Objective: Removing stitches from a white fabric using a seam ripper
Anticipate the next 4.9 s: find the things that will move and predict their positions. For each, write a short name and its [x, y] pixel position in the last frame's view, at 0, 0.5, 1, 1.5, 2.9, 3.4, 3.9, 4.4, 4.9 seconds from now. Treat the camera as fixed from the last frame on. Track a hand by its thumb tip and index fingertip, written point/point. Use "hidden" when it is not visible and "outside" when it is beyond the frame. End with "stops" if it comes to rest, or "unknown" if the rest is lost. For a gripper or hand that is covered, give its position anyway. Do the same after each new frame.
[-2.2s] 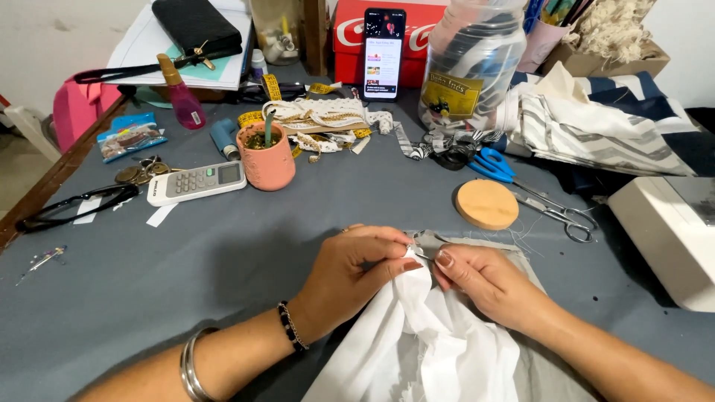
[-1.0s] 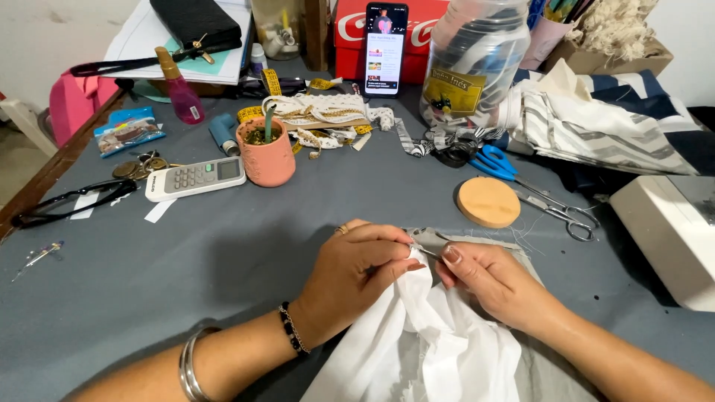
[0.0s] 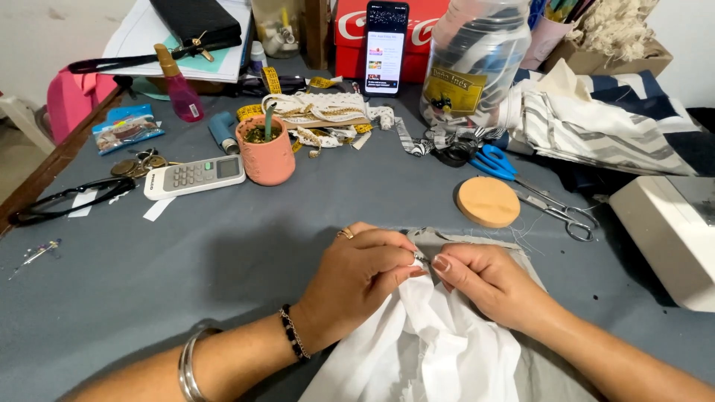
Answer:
white fabric: [425, 343] [422, 341] [423, 340] [420, 335] hidden hidden hidden hidden [431, 319]
right hand: [439, 260]/[456, 292] [441, 271]/[425, 239] [443, 265]/[446, 256] [417, 163]/[409, 149] [364, 53]/[408, 35] [365, 52]/[409, 36] [364, 52]/[412, 40] [365, 51]/[414, 39] [339, 44]/[373, 0]

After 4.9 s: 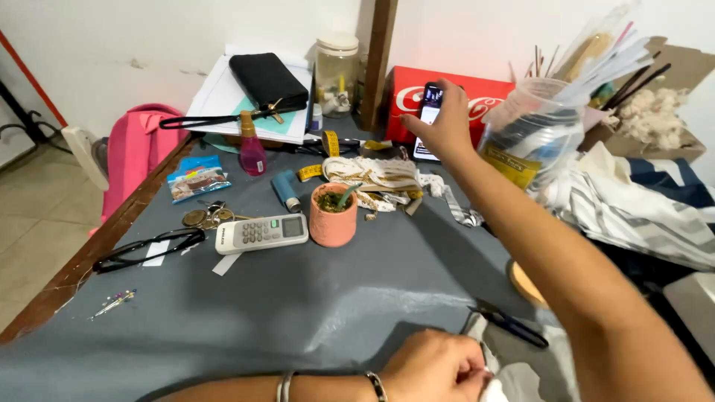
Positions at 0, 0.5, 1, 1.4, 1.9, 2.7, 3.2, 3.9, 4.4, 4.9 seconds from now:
white fabric: [494, 393] outside outside outside [482, 400] [479, 369] [481, 367] stops
thin metal pin: hidden [502, 295] [499, 309] [493, 328] hidden hidden hidden hidden hidden hidden
left hand: [483, 376]/[474, 372] [485, 347]/[472, 354] [476, 330]/[466, 340] [473, 333]/[461, 342] [475, 347]/[458, 355] stops
right hand: [405, 117]/[439, 83] [517, 296]/[509, 290] [513, 308]/[508, 305] [506, 328]/[502, 321] [464, 191]/[443, 162] [442, 166]/[420, 144] [436, 161]/[425, 133] [450, 136]/[435, 101] [434, 166]/[421, 139] [434, 171]/[417, 142]

